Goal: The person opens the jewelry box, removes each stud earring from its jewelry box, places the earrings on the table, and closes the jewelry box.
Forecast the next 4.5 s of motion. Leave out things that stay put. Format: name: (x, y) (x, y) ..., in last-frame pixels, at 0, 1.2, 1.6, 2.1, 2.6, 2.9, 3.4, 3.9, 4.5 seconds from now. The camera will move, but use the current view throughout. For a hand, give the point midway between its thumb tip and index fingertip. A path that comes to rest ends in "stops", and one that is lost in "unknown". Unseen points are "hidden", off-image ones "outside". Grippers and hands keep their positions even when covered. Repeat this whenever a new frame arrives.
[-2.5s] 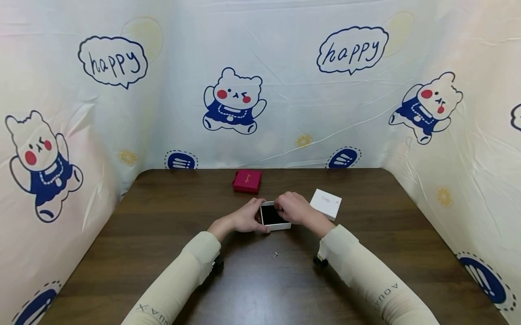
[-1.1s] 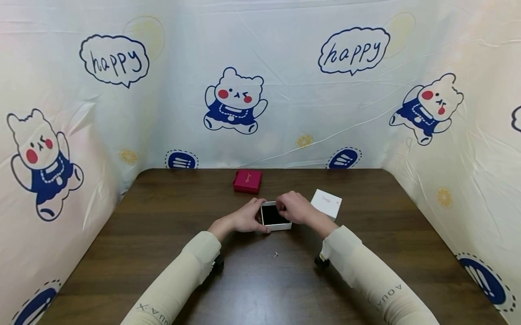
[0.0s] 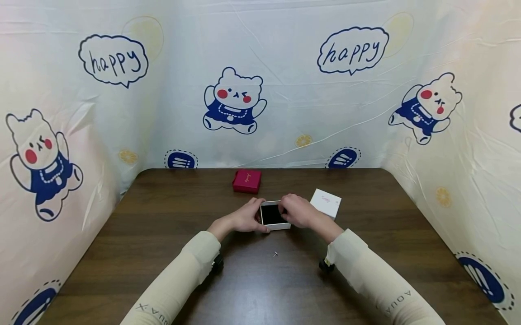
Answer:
right hand: (275, 216) (276, 220) (276, 220) (274, 223) (272, 230) (272, 233) (271, 243) (272, 247) (272, 238)

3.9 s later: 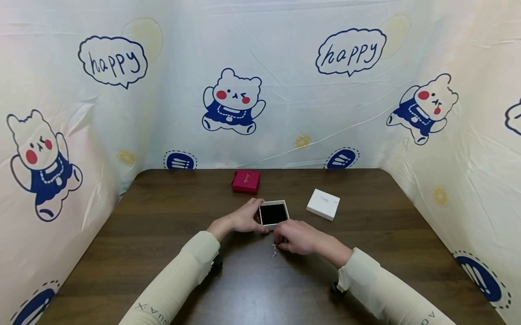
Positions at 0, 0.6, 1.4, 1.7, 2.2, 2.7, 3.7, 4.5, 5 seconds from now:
right hand: (271, 247) (270, 238) (279, 223) (280, 221) (295, 213) (304, 207) (311, 201) stops

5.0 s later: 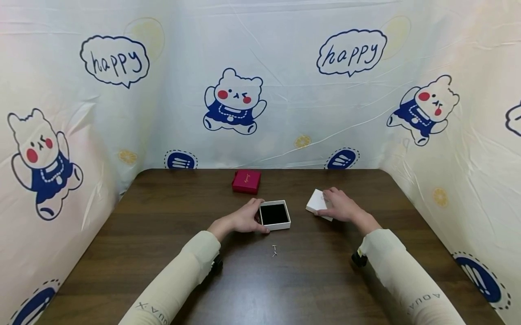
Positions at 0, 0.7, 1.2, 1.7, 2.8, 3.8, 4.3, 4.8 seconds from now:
white jewelry box base with black insert: (274, 215) (274, 215) (274, 215) (274, 215) (274, 215) (269, 221) stops
white jewelry box lid: (320, 203) (312, 203) (305, 202) (303, 202) (292, 204) (277, 206) (275, 207) (272, 209)
right hand: (312, 203) (301, 202) (295, 202) (294, 203) (283, 205) (271, 208) (268, 208) (266, 210)

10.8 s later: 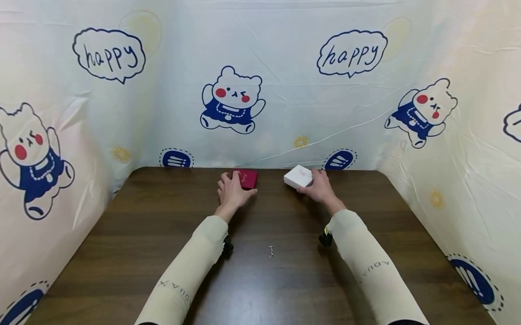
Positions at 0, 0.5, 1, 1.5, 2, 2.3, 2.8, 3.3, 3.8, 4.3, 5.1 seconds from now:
red jewelry box: (247, 179) (246, 179) (247, 178) (247, 180) (250, 181) (252, 184) (256, 190) (261, 198) (267, 205) (267, 213) (268, 214)
left hand: (240, 181) (238, 184) (238, 182) (236, 183) (238, 184) (241, 187) (245, 194) (249, 201) (254, 210) (255, 216) (253, 215)
right hand: (297, 180) (302, 183) (302, 184) (302, 185) (302, 185) (303, 187) (297, 192) (287, 195) (275, 199) (266, 208) (261, 215)

